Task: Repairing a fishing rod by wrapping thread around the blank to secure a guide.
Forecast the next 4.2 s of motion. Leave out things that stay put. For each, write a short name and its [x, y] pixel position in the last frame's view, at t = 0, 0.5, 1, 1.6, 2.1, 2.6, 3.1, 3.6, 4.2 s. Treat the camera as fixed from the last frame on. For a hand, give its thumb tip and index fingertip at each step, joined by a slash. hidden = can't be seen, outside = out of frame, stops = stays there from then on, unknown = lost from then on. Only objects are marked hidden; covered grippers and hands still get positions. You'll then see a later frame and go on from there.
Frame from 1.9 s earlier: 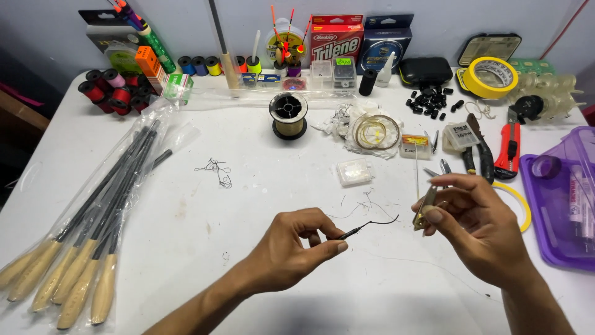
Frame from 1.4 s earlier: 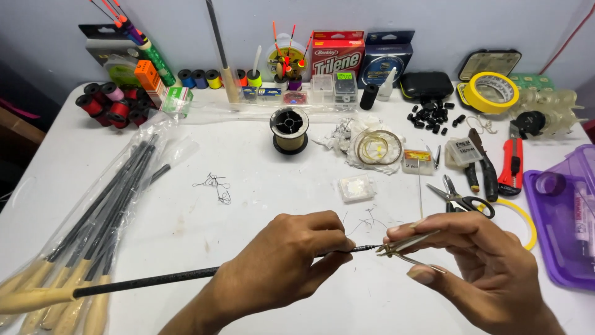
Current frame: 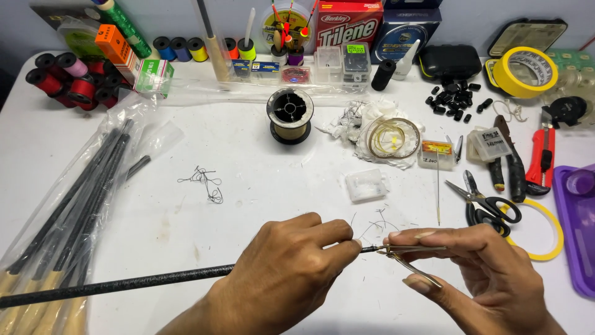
black fishing rod with wooden handle: [186, 274] [185, 275] [189, 272] [190, 272] [192, 269] [192, 269] [198, 272] [195, 291] [340, 295]
metal nail clipper: [411, 256] [409, 254] [410, 257] [407, 254] [409, 256] [411, 257] [414, 247] [453, 237] [473, 275]
left hand: [332, 247]/[341, 258] [337, 245]/[343, 256] [350, 249]/[346, 253] [350, 247]/[348, 251] [352, 251]/[351, 253] [353, 253]/[352, 253] [357, 257]/[359, 254] [357, 264]/[357, 258] [369, 288]/[369, 281]
right hand: [408, 284]/[423, 244] [407, 282]/[423, 244] [408, 284]/[424, 246] [407, 282]/[423, 244] [408, 284]/[423, 246] [411, 282]/[425, 249] [412, 269]/[428, 243] [451, 234]/[455, 221] [433, 265]/[422, 243]

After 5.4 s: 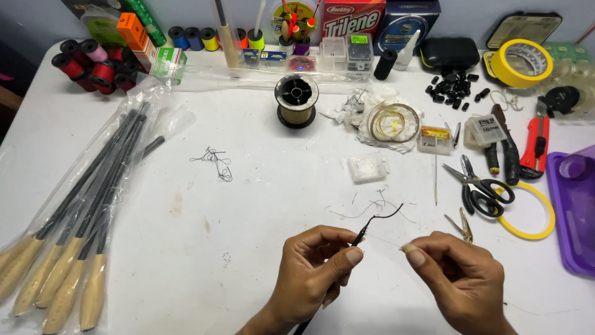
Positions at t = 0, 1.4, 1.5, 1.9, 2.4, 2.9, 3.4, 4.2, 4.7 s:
left hand: [358, 252]/[357, 242] [348, 247]/[362, 247] [347, 248]/[359, 247] [354, 252]/[367, 250] [353, 251]/[361, 245] [359, 259]/[366, 248] [358, 254]/[358, 228] [355, 250]/[361, 232] [352, 253]/[358, 233]
right hand: [412, 253]/[409, 258] [417, 256]/[416, 257] [419, 256]/[415, 257] [418, 257]/[415, 257] [416, 258]/[413, 260] [417, 259]/[414, 260] [415, 260]/[412, 262] [418, 269]/[416, 266] [419, 264]/[414, 264]

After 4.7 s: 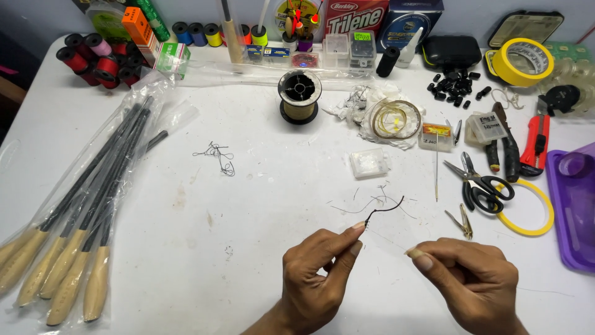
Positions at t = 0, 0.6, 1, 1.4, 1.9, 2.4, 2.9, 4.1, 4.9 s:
thin wrapping thread: [390, 243] [383, 245] [378, 253] [387, 244] [382, 253] [390, 241] [382, 245] [389, 245] [391, 245]
left hand: [354, 245]/[360, 226] [352, 250]/[359, 230] [353, 255]/[360, 235] [351, 250]/[355, 237] [350, 249]/[353, 238] [347, 247]/[360, 241] [355, 256]/[355, 243] [359, 256]/[357, 250] [357, 253]/[360, 233]
right hand: [419, 257]/[414, 257] [404, 261]/[400, 263] [396, 275]/[390, 271] [418, 262]/[412, 256] [404, 276]/[401, 268] [422, 251]/[417, 246] [409, 259]/[407, 256] [416, 257]/[414, 254] [418, 260]/[417, 253]

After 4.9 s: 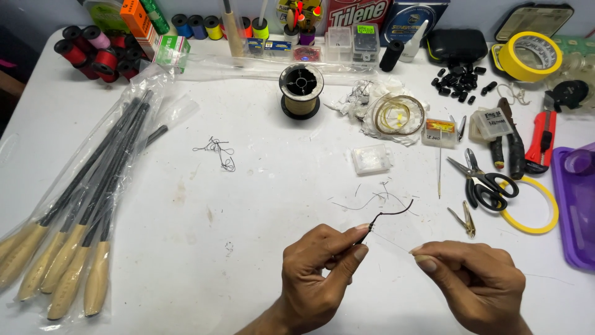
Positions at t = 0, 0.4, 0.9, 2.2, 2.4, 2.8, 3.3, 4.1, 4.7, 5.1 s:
thin wrapping thread: [394, 243] [396, 245] [383, 248] [391, 249] [389, 250] [393, 252] [380, 259] [392, 247] stops
left hand: [360, 251]/[364, 230] [359, 245]/[363, 227] [355, 252]/[361, 233] [355, 257]/[366, 237] [355, 256]/[366, 236] [356, 256]/[364, 236] [356, 257]/[361, 236] [354, 251]/[366, 240] [360, 255]/[365, 246] [365, 250]/[362, 246]
right hand: [422, 258]/[421, 251] [425, 263]/[424, 254] [407, 265]/[404, 261] [420, 263]/[419, 255] [416, 266]/[415, 259] [422, 267]/[422, 258] [398, 279]/[393, 273] [417, 259]/[414, 253] [412, 257]/[408, 253] [414, 254]/[409, 254]

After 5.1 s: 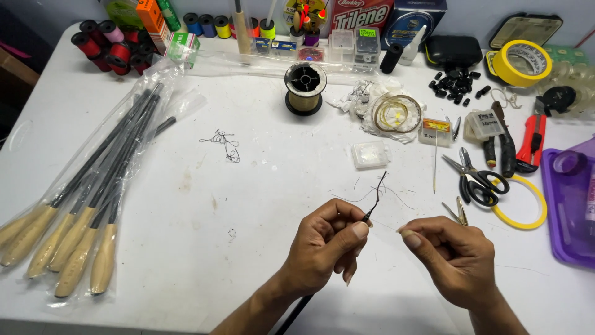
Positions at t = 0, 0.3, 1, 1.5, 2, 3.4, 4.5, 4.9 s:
black fishing rod with wooden handle: [364, 220] [367, 220] [361, 222] [349, 217] [341, 211] [340, 212] [348, 218] [348, 218]
thin wrapping thread: [386, 227] [388, 227] [387, 229] [412, 231] [407, 231] [399, 230] [423, 234] [423, 234]
long metal needle: [435, 162] [435, 162] [435, 162] [435, 162] [434, 157] [397, 164] [396, 241] [399, 239]
left hand: [364, 229]/[362, 226] [366, 230]/[366, 227] [377, 228]/[372, 231] [364, 221]/[360, 228] [355, 216]/[352, 223] [355, 217]/[351, 223] [361, 224]/[360, 227] [363, 223]/[361, 227]
right hand: [410, 236]/[405, 237] [411, 237]/[405, 238] [406, 237]/[401, 239] [437, 163]/[439, 152] [433, 158]/[440, 172] [407, 170]/[410, 171] [416, 247]/[424, 248] [422, 247]/[431, 245]

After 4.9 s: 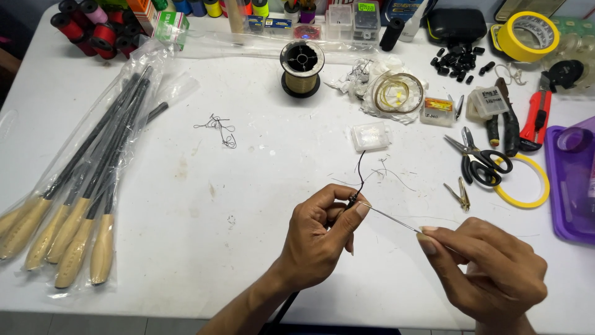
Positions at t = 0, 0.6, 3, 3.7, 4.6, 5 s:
black fishing rod with wooden handle: [351, 203] [345, 203] hidden [321, 209] stops
long metal needle: [403, 223] hidden [449, 128] stops
small white glue bottle: [412, 26] [412, 26] [499, 104] [550, 145] [527, 150] [495, 148]
white pointed glue cap: [422, 8] [422, 8] [500, 112] [549, 146] [492, 138] [492, 138]
right hand: [426, 231]/[436, 229] [472, 161]/[475, 165] [505, 121]/[467, 133] [546, 148]/[520, 158] [555, 142]/[502, 164] [481, 154]/[473, 152]

